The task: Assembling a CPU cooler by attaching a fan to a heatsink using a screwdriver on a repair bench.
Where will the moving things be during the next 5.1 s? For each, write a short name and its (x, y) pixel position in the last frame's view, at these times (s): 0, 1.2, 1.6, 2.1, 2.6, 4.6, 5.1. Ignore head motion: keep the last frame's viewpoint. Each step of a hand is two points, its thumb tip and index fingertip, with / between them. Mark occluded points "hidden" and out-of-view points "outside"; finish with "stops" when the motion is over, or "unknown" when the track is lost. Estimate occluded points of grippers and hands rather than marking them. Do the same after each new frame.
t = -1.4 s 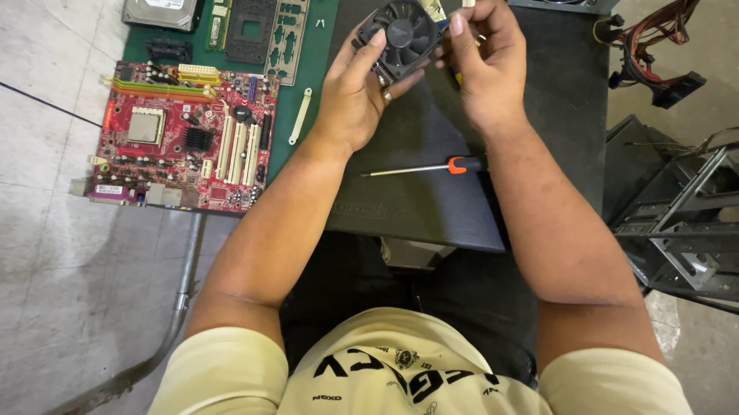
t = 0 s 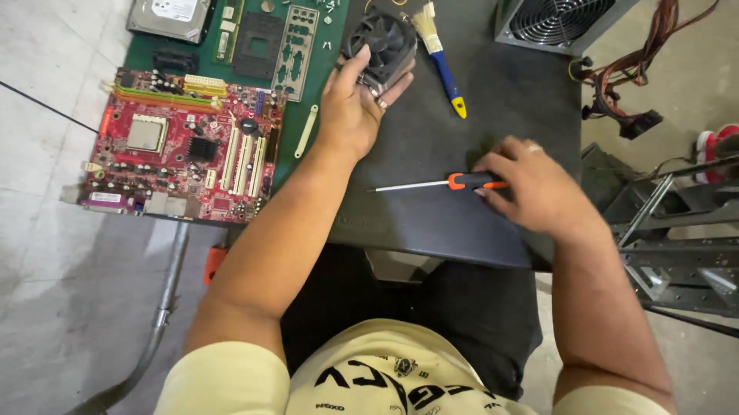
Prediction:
CPU cooler with black fan and aluminum heatsink: (380, 50) (408, 68) (407, 69) (400, 70) (394, 68) (418, 105) (422, 104)
orange and black screwdriver: (446, 183) (546, 89) (532, 75) (534, 68) (525, 58) hidden hidden
left hand: (366, 53)/(374, 44) (410, 77)/(401, 36) (410, 76)/(400, 37) (407, 78)/(391, 35) (404, 77)/(388, 35) (398, 71)/(425, 97) (396, 68)/(444, 108)
right hand: (480, 199)/(474, 174) (622, 81)/(665, 61) (602, 83)/(638, 30) (597, 44)/(661, 42) (594, 36)/(653, 18) unknown

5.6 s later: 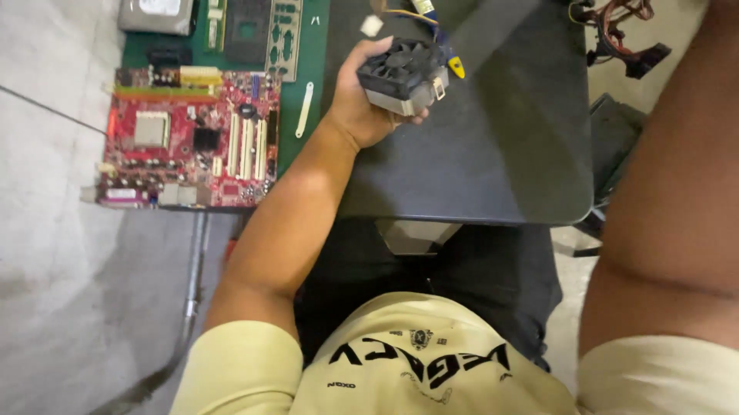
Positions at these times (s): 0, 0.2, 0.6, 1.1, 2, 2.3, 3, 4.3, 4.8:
CPU cooler with black fan and aluminum heatsink: (403, 76) (398, 78) (392, 83) (390, 87) (364, 108) (350, 110) (348, 119) (425, 82) (416, 80)
orange and black screwdriver: hidden (506, 75) (430, 99) (426, 99) (424, 136) (412, 131) (408, 132) (573, 63) (587, 65)
left hand: (385, 43)/(422, 60) (381, 41)/(423, 54) (374, 45)/(409, 53) (380, 49)/(412, 55) (360, 59)/(400, 84) (373, 65)/(395, 91) (378, 77)/(400, 116) (420, 60)/(429, 54) (406, 54)/(421, 47)
right hand: (633, 5)/(652, 45) (464, 100)/(499, 61) (373, 126)/(409, 46) (376, 116)/(408, 54) (373, 137)/(379, 83) (362, 132)/(367, 85) (358, 135)/(364, 93) (697, 79)/(693, 52) outside/(690, 36)

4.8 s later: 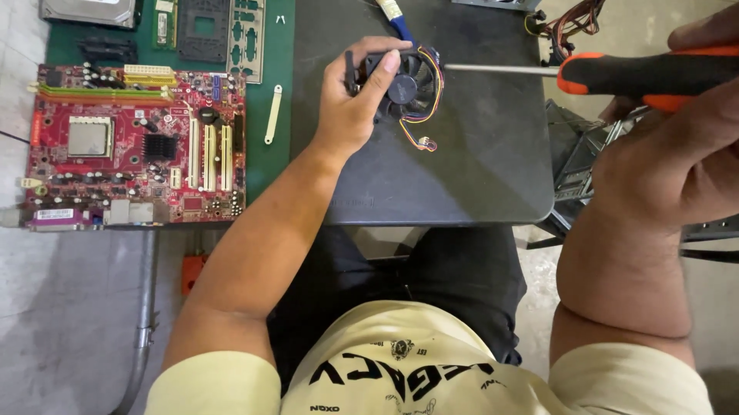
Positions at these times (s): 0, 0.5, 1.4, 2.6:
CPU cooler with black fan and aluminum heatsink: (403, 84) (403, 86) (372, 57) (375, 52)
orange and black screwdriver: (587, 74) (571, 65) (518, 47) (496, 89)
left hand: (394, 57)/(407, 51) (395, 59)/(407, 51) (363, 44)/(359, 18) (365, 46)/(360, 18)
right hand: outside/(678, 50) (721, 76)/(671, 60) (622, 11)/(620, 31) (529, 131)/(546, 92)

